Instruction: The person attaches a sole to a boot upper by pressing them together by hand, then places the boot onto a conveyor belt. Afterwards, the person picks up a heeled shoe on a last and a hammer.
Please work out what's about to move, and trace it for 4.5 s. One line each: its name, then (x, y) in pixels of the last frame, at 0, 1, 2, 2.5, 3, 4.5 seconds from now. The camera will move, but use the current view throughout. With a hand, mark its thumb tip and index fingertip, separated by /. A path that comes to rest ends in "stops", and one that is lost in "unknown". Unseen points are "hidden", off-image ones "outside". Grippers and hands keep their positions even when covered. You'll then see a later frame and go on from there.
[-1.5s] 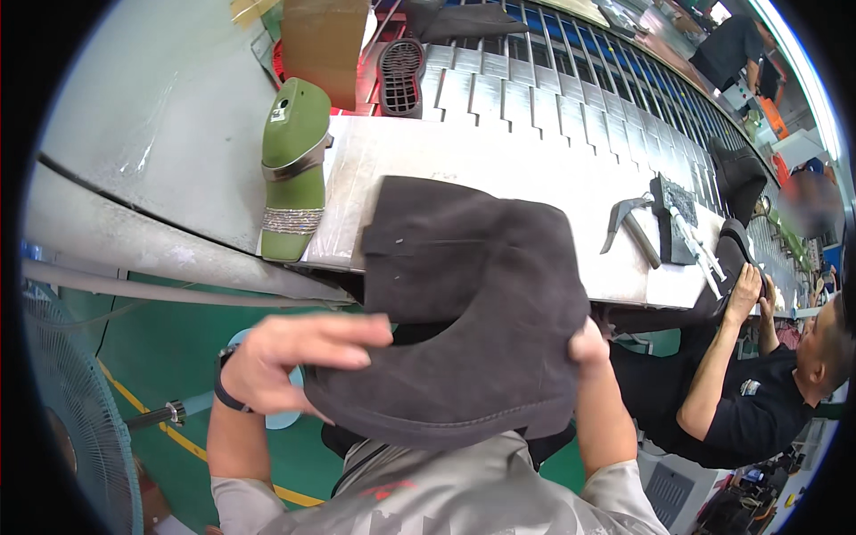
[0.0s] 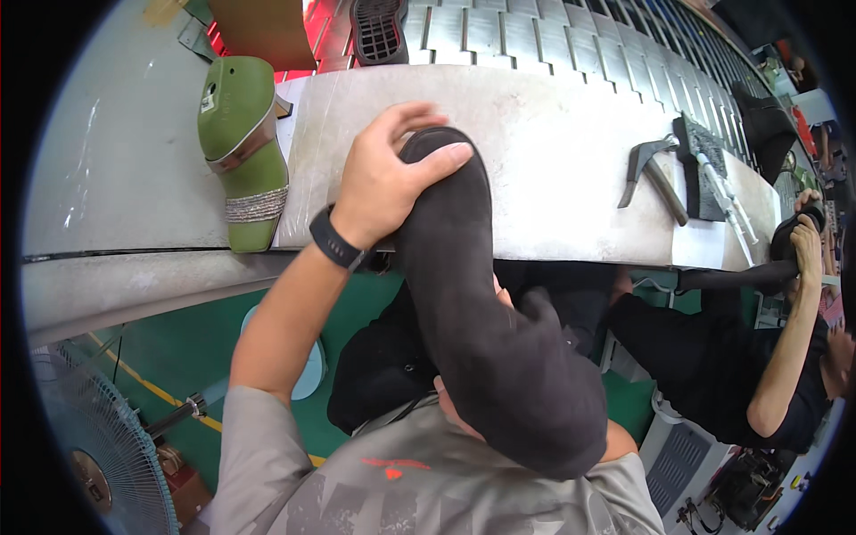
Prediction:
dark suede boot: (479, 328) (489, 291) outside (517, 29) hidden hidden
silver heeled shoe on green last: (246, 150) (246, 150) (257, 135) (419, 197) (425, 195) (413, 195)
shoemaker's hammer: (650, 173) (650, 173) (644, 167) (642, 164) (549, 324) (514, 336)
left hand: (466, 170)/(459, 131) (464, 184)/(476, 137) (277, 134)/(249, 127) (409, 177)/(421, 159) (417, 179)/(430, 158) (392, 171)/(415, 155)
right hand: (460, 366)/(476, 285) (480, 361)/(509, 298) (528, 23)/(556, 28) (654, 187)/(653, 145) (508, 332)/(523, 275) (473, 333)/(476, 296)

